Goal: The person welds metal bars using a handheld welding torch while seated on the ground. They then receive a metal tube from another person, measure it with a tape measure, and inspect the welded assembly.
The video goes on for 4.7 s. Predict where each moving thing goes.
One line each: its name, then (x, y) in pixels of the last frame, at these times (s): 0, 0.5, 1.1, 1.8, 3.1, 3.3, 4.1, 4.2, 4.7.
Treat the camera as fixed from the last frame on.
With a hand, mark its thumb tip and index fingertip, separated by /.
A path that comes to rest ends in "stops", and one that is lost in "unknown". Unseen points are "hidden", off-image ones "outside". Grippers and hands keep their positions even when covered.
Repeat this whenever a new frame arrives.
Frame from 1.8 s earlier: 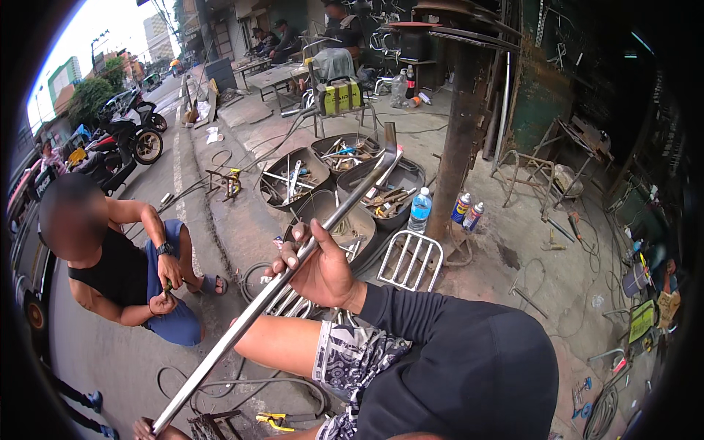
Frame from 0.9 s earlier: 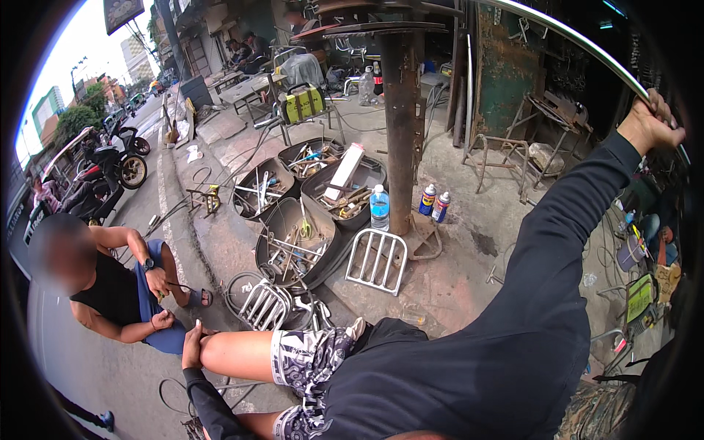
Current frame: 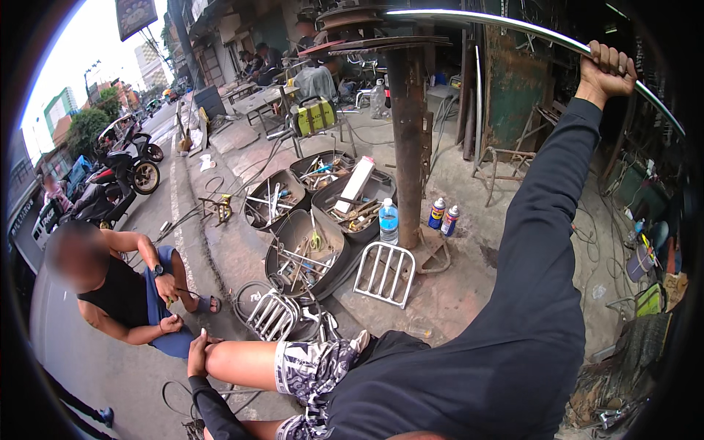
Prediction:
shiny metal tube with a bent end: (577, 46) (535, 33) (465, 20) (472, 22) (619, 96) (643, 138) (469, 180) (422, 179) (243, 208)
left hand: (201, 329)/(216, 343) (204, 325)/(218, 339) (208, 307)/(219, 318) (204, 302)/(226, 312) (215, 317)/(223, 337) (214, 317)/(222, 338) (205, 330)/(225, 343) (207, 335)/(226, 343) (216, 360)/(218, 368)
right hand: (626, 60)/(620, 74) (589, 38)/(585, 52) (449, 2)/(441, 11) (457, 4)/(450, 11) unknown

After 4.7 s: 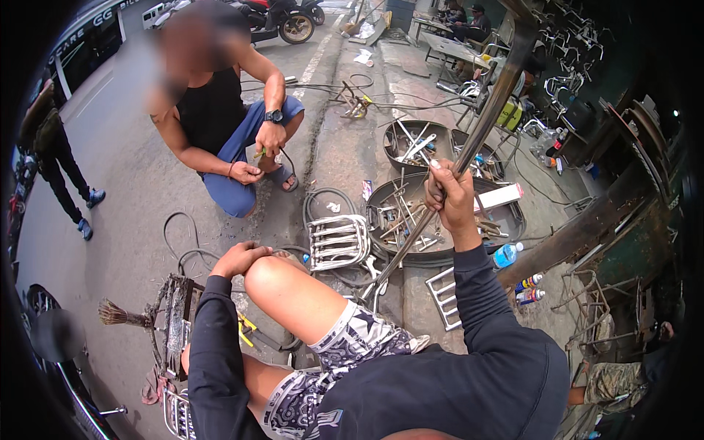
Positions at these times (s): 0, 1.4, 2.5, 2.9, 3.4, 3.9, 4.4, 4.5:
shiny metal tube with a bent end: (462, 162) (224, 234) (237, 251) (234, 259) (239, 254) stops
left hand: (267, 249)/(259, 254) (150, 232)/(157, 231) (178, 239)/(186, 236) (166, 246)/(185, 241) stops
right hand: (435, 166)/(444, 187) (333, 215)/(322, 220) (330, 234)/(321, 236) (324, 241)/(314, 245) (322, 242)/(311, 247) (322, 240)/(311, 244) stops

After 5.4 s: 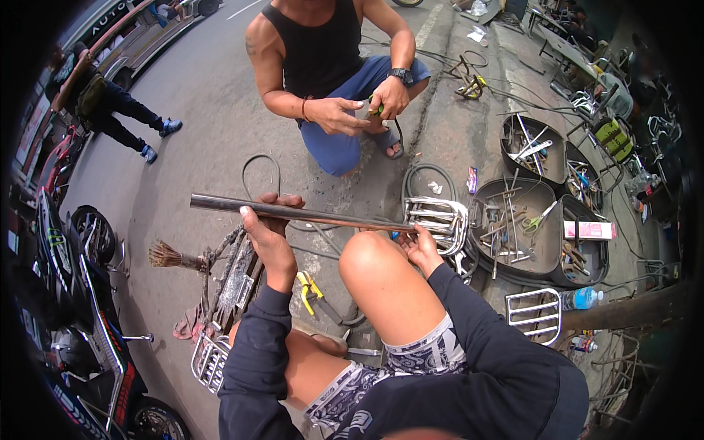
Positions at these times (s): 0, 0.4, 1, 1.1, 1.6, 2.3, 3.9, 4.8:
shiny metal tube with a bent end: (336, 219) (332, 223) (334, 224) (335, 224) (333, 223) (326, 219) (265, 210) (267, 209)
right hand: (415, 224)/(412, 226) (415, 224)/(411, 229) (414, 225)/(432, 228) (414, 224)/(434, 222) (407, 217)/(409, 208) (395, 198)/(394, 190) (265, 202)/(255, 199) (269, 192)/(254, 184)

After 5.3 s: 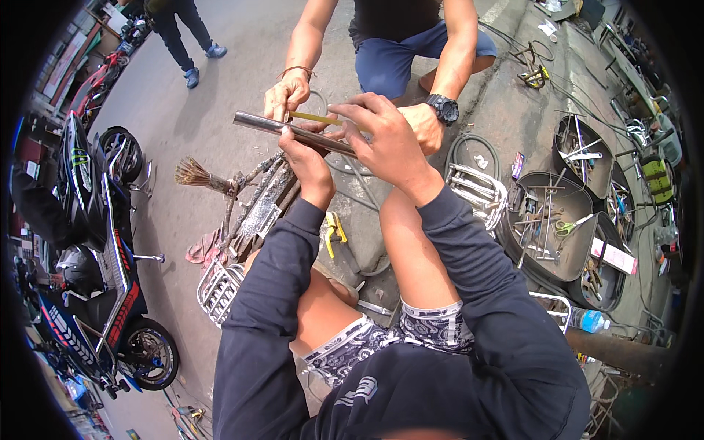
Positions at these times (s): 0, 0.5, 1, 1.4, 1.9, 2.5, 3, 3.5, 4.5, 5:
shiny metal tube with a bent end: (336, 145) (346, 154) (351, 157) (350, 158) (352, 162) (361, 160) (353, 154) (354, 155) (358, 160) (379, 167)
left hand: (281, 129)/(311, 124) (276, 132)/(297, 115) (273, 137)/(298, 130) (274, 139)/(298, 133) (272, 141)/(296, 135) (268, 147)/(295, 136) (272, 146)/(297, 140) (274, 143)/(297, 142) (280, 134)/(295, 135) (286, 131)/(300, 133)
right hand: (351, 124)/(337, 107) (361, 147)/(348, 138) (369, 167)/(368, 163) (373, 173)/(367, 172) (374, 174)/(367, 171) (378, 166)/(368, 139) (387, 188)/(369, 161) (386, 196)/(369, 161) (374, 162)/(379, 167) (398, 173)/(402, 176)

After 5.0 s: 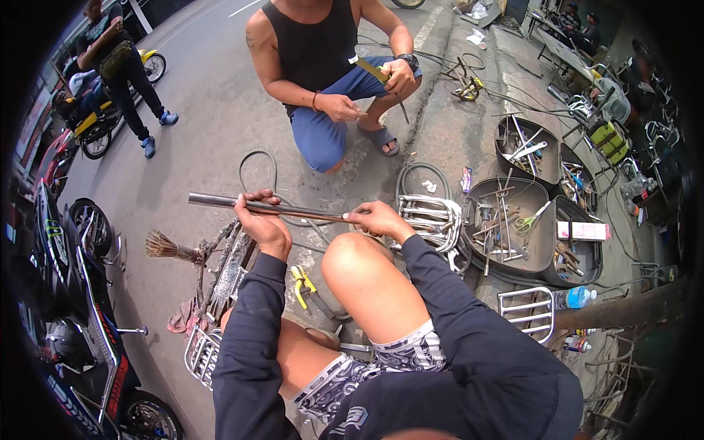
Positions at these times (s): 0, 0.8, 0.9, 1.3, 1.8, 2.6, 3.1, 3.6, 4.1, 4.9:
shiny metal tube with a bent end: (328, 216) (320, 212) (324, 214) (319, 216) (316, 218) (315, 217) (315, 218) (290, 208) (297, 195) (393, 176)
left hand: (238, 197)/(251, 197) (240, 191)/(251, 191) (240, 189)/(252, 190) (231, 186)/(243, 186) (237, 188)/(246, 190) (231, 186)/(245, 188) (229, 183)/(244, 186) (173, 195)/(194, 190) (169, 210)/(190, 195) unknown
right hand: (348, 217)/(353, 219) (334, 202)/(348, 220) (335, 198)/(354, 222) (348, 193)/(370, 219) (341, 199)/(368, 218) (345, 195)/(364, 215) (349, 196)/(369, 214) (334, 206)/(345, 197) (340, 191)/(368, 196) (357, 187)/(386, 185)

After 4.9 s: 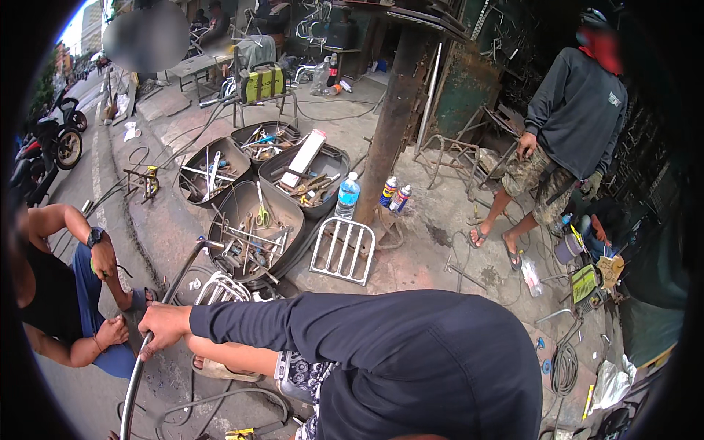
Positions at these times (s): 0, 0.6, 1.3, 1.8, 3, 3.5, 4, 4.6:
shiny metal tube with a bent end: (152, 328) (161, 302) (147, 334) (145, 336) (160, 306) (158, 315) (153, 329) (157, 369)
right hand: (148, 363)/(159, 336) (148, 343)/(159, 320) (159, 340)/(165, 318) (159, 331)/(167, 309) (163, 325)/(164, 317) (163, 326)/(163, 319) (161, 328)/(162, 320) (178, 360)/(175, 347)

